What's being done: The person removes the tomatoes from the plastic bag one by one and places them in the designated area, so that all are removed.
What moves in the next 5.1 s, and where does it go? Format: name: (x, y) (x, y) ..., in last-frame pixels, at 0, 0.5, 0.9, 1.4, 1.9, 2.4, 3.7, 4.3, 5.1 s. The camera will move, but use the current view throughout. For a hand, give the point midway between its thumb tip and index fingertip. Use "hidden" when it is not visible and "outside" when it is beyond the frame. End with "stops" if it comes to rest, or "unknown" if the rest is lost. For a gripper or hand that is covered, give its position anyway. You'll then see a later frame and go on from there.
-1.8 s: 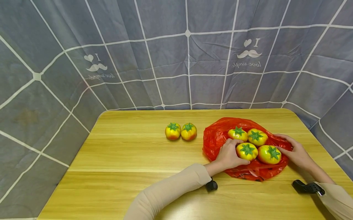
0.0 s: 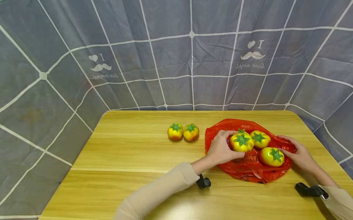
yellow-red tomato: (242, 143) (230, 140) (220, 140) (205, 137) (192, 136) (180, 135) (155, 132) (158, 130) (160, 130)
left hand: (240, 144) (229, 140) (218, 140) (203, 138) (190, 137) (179, 136) (152, 132) (155, 130) (157, 130)

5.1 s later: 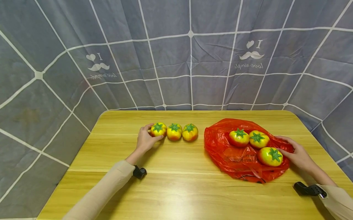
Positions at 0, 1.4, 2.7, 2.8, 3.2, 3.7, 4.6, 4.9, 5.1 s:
left hand: (156, 130) (153, 130) (174, 133) (175, 133) (183, 132) (195, 131) (213, 124) (219, 121) (223, 120)

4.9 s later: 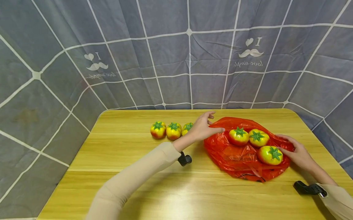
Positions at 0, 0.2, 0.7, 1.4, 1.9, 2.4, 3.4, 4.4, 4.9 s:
yellow-red tomato: (239, 136) (239, 136) (239, 136) (239, 136) (239, 136) (239, 136) (241, 139) (243, 143) (243, 143)
left hand: (219, 120) (222, 119) (232, 121) (238, 127) (238, 131) (237, 133) (239, 138) (241, 141) (241, 142)

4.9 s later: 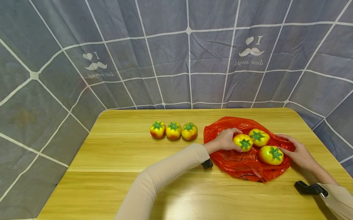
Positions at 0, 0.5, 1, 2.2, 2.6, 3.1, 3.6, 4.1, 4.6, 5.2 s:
yellow-red tomato: (243, 143) (242, 141) (243, 138) (230, 135) (224, 134) (215, 133) (206, 135) (200, 141) (192, 147) (189, 150)
left hand: (241, 142) (241, 140) (241, 138) (229, 134) (223, 134) (214, 133) (204, 135) (198, 140) (190, 147) (187, 149)

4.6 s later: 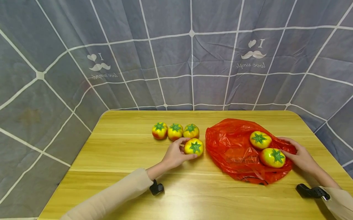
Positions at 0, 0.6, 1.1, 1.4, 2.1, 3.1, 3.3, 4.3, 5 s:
left hand: (192, 148) (189, 151) (188, 151) (188, 150) (187, 148) (185, 147) (184, 146) (186, 138) (200, 140)

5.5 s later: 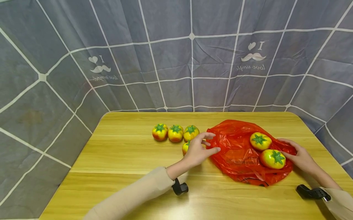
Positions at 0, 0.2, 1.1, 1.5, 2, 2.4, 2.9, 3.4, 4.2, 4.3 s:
left hand: (216, 142) (224, 140) (249, 143) (257, 144) (268, 149) (275, 154) (275, 156) (273, 157) (276, 160) (276, 159)

